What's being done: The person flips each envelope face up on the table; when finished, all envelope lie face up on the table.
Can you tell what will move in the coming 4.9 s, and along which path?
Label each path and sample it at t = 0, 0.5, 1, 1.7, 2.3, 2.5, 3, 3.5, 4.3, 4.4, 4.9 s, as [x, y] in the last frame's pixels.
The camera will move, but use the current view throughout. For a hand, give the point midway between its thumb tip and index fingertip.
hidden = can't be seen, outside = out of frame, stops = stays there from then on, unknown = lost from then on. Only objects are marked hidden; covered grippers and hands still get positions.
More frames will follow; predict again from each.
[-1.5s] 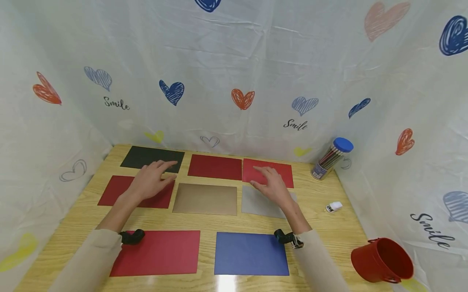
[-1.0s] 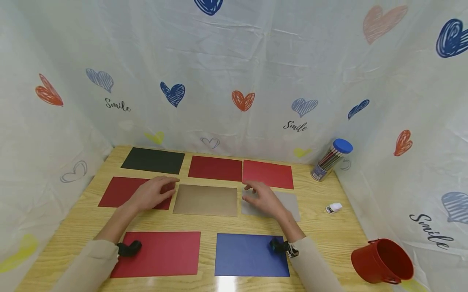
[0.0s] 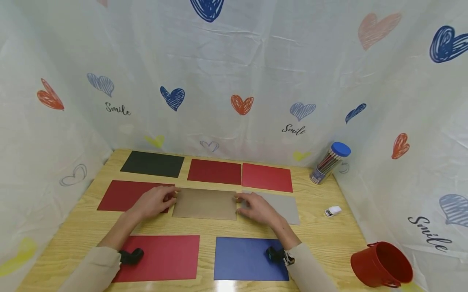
gold envelope: [205, 204] [205, 204] [205, 203] [205, 202] [206, 202] [206, 201] [207, 201] [208, 197] [209, 187] [210, 187] [208, 193]
right hand: [233, 206] [234, 206] [234, 207] [235, 206] [235, 209] [235, 208] [236, 207] [237, 202] [239, 193] [239, 193] [236, 198]

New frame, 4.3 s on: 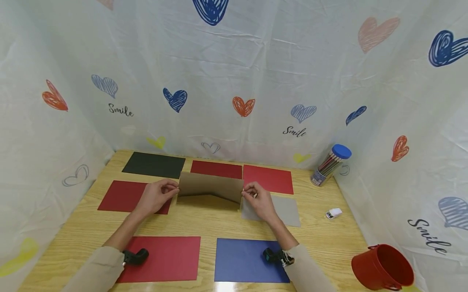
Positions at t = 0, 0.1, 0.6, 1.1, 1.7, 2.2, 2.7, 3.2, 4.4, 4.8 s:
gold envelope: [211, 188] [211, 188] [209, 194] [209, 196] [209, 198] stops
left hand: [174, 191] [174, 191] [174, 194] [175, 196] [175, 199] [175, 201] [175, 201] [175, 201] [199, 215] [213, 230]
right hand: [240, 194] [240, 194] [237, 199] [234, 202] [232, 205] [232, 207] [232, 207] [232, 207] [261, 222] [274, 239]

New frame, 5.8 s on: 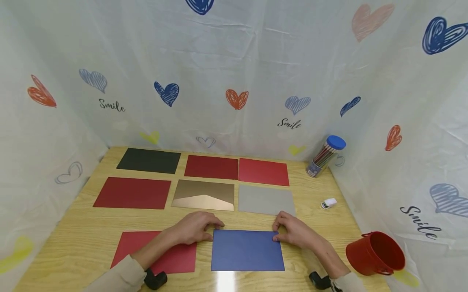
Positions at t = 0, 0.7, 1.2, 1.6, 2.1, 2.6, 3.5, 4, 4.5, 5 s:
blue envelope: [246, 250] [246, 250] [247, 250] [245, 247] [245, 246] [244, 243] [242, 220] [241, 222] [240, 230] [241, 240]
left hand: [216, 236] [216, 236] [214, 238] [214, 235] [211, 233] [208, 232] [206, 227] [208, 217] [211, 222] [211, 230]
right hand: [272, 240] [272, 241] [272, 243] [269, 241] [271, 241] [271, 240] [274, 219] [273, 219] [271, 223] [267, 231]

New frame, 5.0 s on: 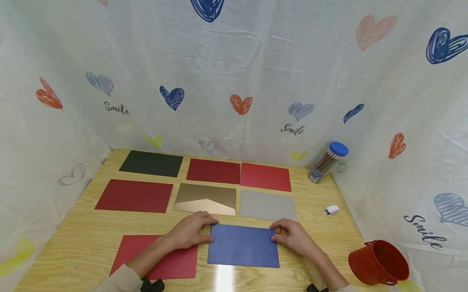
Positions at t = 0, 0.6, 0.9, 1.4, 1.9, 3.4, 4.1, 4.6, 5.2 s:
bright red envelope: [159, 260] [159, 260] [159, 260] [159, 260] [156, 257] [158, 248] [157, 241] stops
left hand: [213, 235] [213, 238] [205, 233] [163, 230] [135, 232] [125, 233] [123, 222] [122, 216] [122, 217]
right hand: [269, 236] [269, 239] [258, 232] [209, 234] [189, 240] [192, 235] [193, 236] [193, 236] [185, 252]

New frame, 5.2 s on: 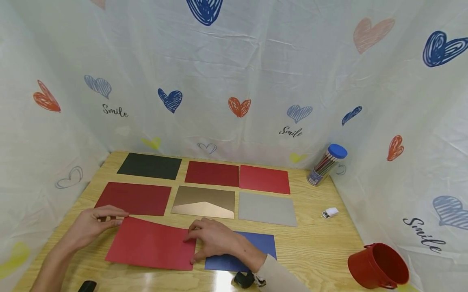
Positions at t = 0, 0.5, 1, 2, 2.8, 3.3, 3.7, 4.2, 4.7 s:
bright red envelope: [154, 243] [153, 243] [151, 242] [156, 224] [159, 219] [159, 239] [154, 243] [153, 247] [151, 250]
left hand: [120, 220] [118, 219] [116, 219] [108, 210] [113, 221] [123, 222] [124, 226] [125, 232] [124, 235]
right hand: [182, 255] [185, 259] [183, 260] [189, 240] [195, 219] [194, 226] [189, 232] [188, 237] [188, 240]

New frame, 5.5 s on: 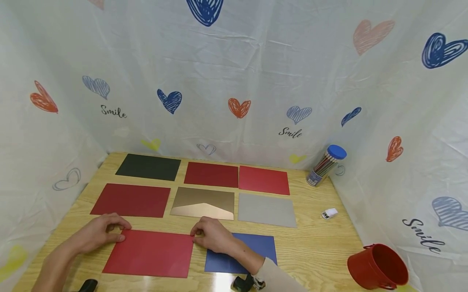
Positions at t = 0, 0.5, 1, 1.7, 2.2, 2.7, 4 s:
left hand: [123, 237] [124, 235] [109, 209] [94, 202] [99, 205] stops
right hand: [188, 241] [186, 240] [173, 213] [161, 208] stops

